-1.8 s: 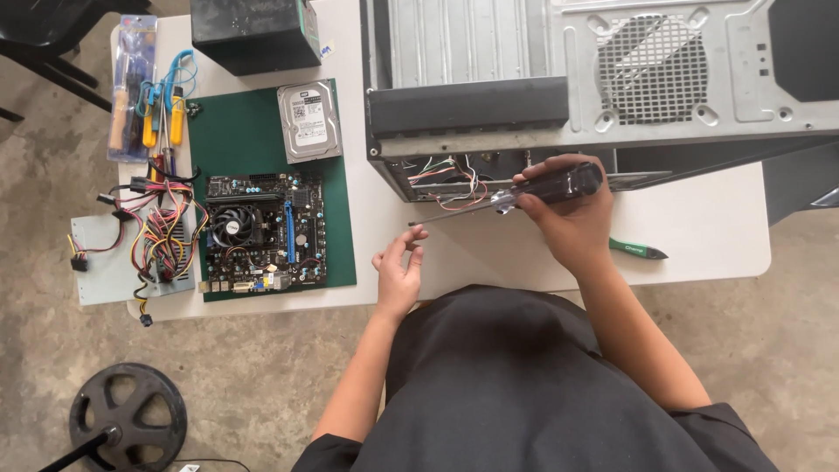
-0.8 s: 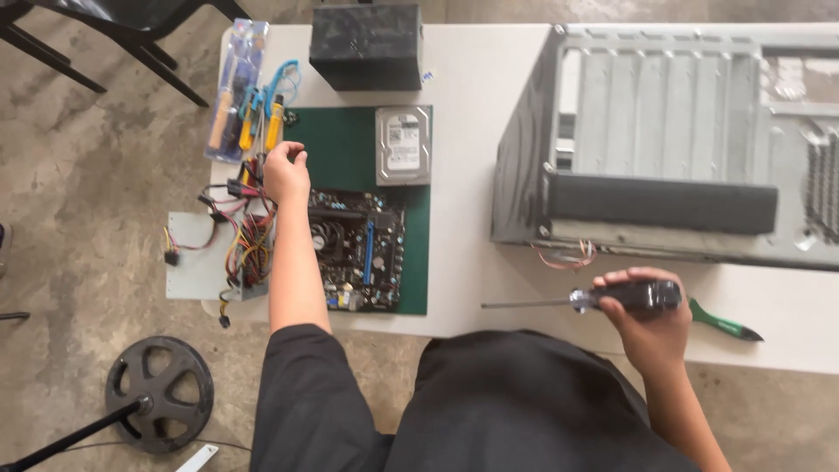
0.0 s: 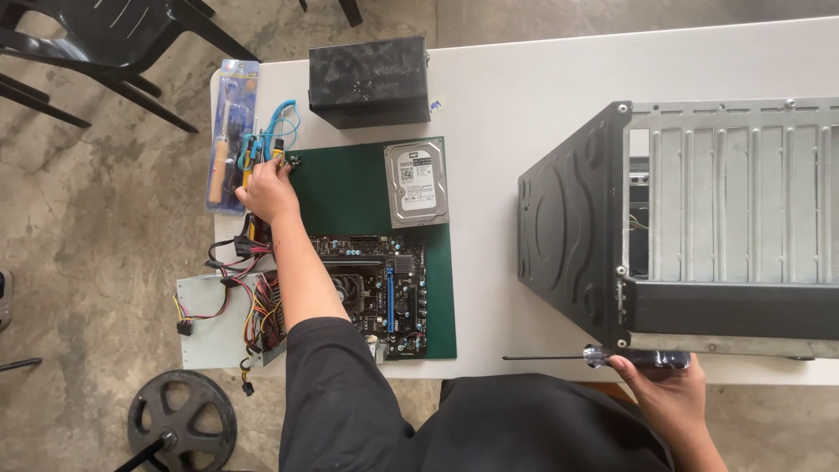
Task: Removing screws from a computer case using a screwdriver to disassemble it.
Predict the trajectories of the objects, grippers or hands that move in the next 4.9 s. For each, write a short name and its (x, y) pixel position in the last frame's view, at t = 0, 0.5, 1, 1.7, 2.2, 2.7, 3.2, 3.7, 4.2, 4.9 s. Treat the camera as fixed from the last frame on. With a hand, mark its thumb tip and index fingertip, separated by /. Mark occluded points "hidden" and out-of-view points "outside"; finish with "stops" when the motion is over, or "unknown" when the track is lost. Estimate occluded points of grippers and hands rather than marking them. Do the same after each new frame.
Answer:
screwdriver with dark translucent handle: (607, 357) (659, 361) (804, 423) outside outside outside outside outside outside outside
open metal computer case: (701, 226) (701, 226) outside (780, 195) outside (794, 286) (739, 281) (762, 303) stops
left hand: (283, 165)/(277, 157) (355, 179)/(356, 157) (538, 140)/(541, 109) (495, 195)/(523, 179) (675, 363)/(641, 324) outside (761, 289)/(789, 265) (718, 308)/(763, 298) (725, 306)/(766, 294) (771, 322)/(814, 304)
right hand: (616, 359)/(634, 356) (663, 364)/(693, 340) (808, 428)/outside outside outside outside outside outside outside (837, 350)/outside

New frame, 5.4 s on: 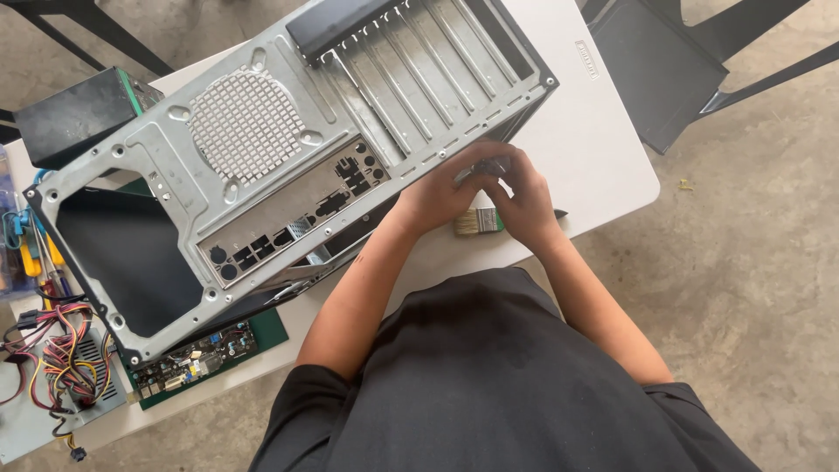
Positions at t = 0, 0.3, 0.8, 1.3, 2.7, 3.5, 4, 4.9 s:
left hand: (507, 176)/(521, 147) (510, 175)/(499, 146) (503, 170)/(514, 135) (510, 188)/(489, 156) (505, 182)/(510, 155) (503, 187)/(500, 156) (490, 181)/(506, 165) (496, 181)/(494, 153)
right hand: (482, 177)/(493, 153) (481, 181)/(492, 149) (479, 171)/(496, 154) (467, 177)/(487, 147) (484, 175)/(505, 134) (482, 183)/(477, 152) (480, 183)/(478, 146) (480, 174)/(490, 139)

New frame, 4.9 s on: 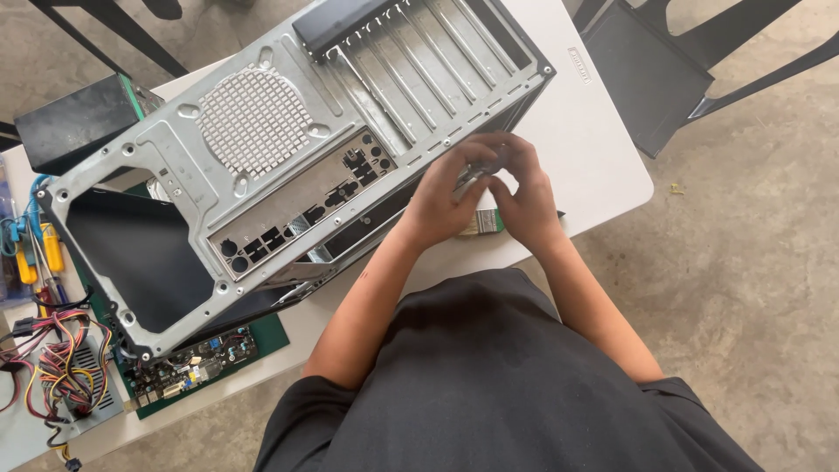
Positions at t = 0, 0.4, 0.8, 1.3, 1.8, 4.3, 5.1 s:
screwdriver with dark translucent handle: (480, 168) (484, 173) (494, 176) (559, 179) (558, 207) hidden (427, 217)
left hand: (499, 182)/(497, 154) (513, 191)/(495, 154) (499, 186)/(514, 151) (460, 238)/(462, 216) (434, 249)/(429, 242) (95, 285)/(81, 275) (398, 231)/(392, 224)
right hand: (481, 176)/(492, 142) (478, 183)/(491, 156) (475, 183)/(490, 152) (558, 178)/(595, 148) (598, 198)/(615, 160) unknown

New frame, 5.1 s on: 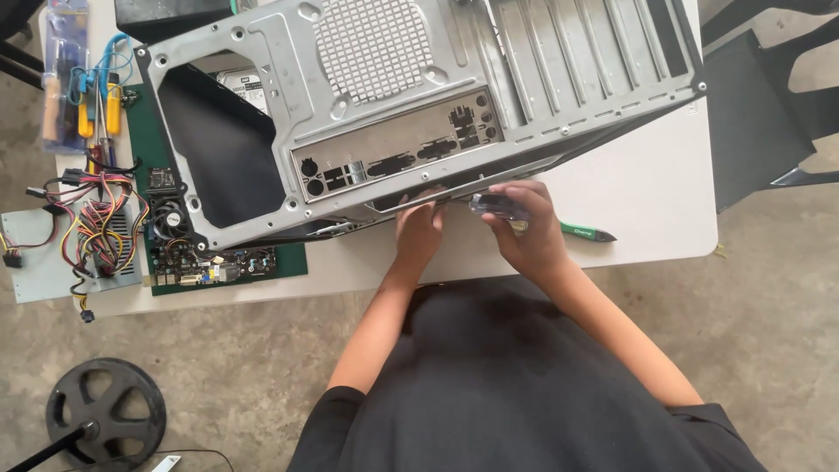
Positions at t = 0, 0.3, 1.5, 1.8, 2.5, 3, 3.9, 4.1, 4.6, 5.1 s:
screwdriver with dark translucent handle: (490, 205) (475, 201) (462, 205) (472, 209) (440, 217) (443, 226) (445, 212) (448, 219) (451, 217) (454, 215)
left hand: (445, 205)/(440, 197) (436, 205)/(437, 200) (434, 208)/(437, 204) (425, 245)/(432, 236) (479, 227)/(447, 212) (483, 243)/(452, 213) (475, 228)/(468, 193) (468, 229)/(467, 201) (459, 235)/(472, 200) (457, 235)/(472, 188)
right hand: (484, 210)/(510, 185) (466, 210)/(482, 182) (449, 214)/(451, 189) (463, 223)/(445, 205) (438, 235)/(433, 199) (441, 250)/(432, 218) (447, 223)/(441, 195) (445, 224)/(432, 210) (453, 216)/(439, 180) (451, 219)/(447, 178)

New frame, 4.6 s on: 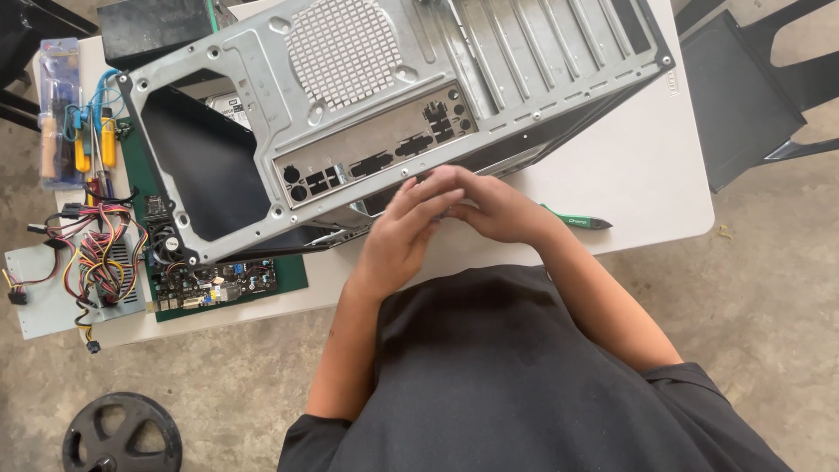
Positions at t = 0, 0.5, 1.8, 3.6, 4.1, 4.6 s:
screwdriver with dark translucent handle: (440, 210) (443, 208) (456, 216) hidden hidden (544, 225)
left hand: (448, 225)/(458, 190) (446, 225)/(457, 178) (445, 221)/(463, 200) (182, 244)/(187, 257) (135, 146)/(128, 143) (129, 185)/(129, 176)
right hand: (443, 209)/(426, 175) (442, 213)/(434, 173) (442, 233)/(451, 181) unknown

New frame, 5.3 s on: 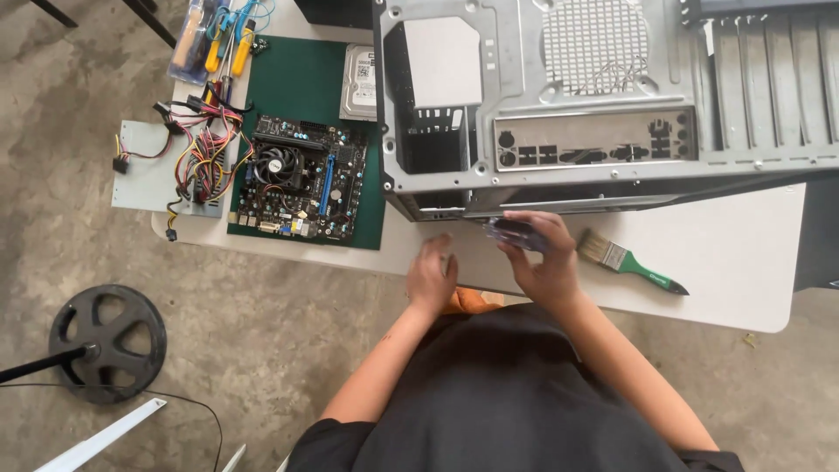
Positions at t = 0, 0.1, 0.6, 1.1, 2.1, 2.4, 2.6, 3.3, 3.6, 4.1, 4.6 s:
screwdriver with dark translucent handle: (506, 231) (496, 233) (481, 236) (476, 235) (433, 234) (435, 222) (430, 220) (432, 228) (428, 219) (428, 232) (424, 220)
left hand: (454, 257)/(450, 243) (444, 249)/(436, 228) (440, 246)/(431, 222) (440, 242)/(432, 222) (434, 241)/(422, 210) (435, 226)/(429, 207) (426, 227)/(428, 210) (441, 224)/(431, 218) (428, 223)/(419, 217) (432, 225)/(413, 223) (424, 235)/(413, 208)
right hand: (499, 240)/(533, 216) (488, 241)/(520, 217) (470, 246)/(491, 224) (466, 246)/(477, 226) (447, 234)/(426, 215) (442, 242)/(429, 198) (440, 226)/(439, 206) (445, 239)/(432, 212) (438, 229)/(449, 214) (439, 251)/(429, 222) (454, 238)/(412, 233)

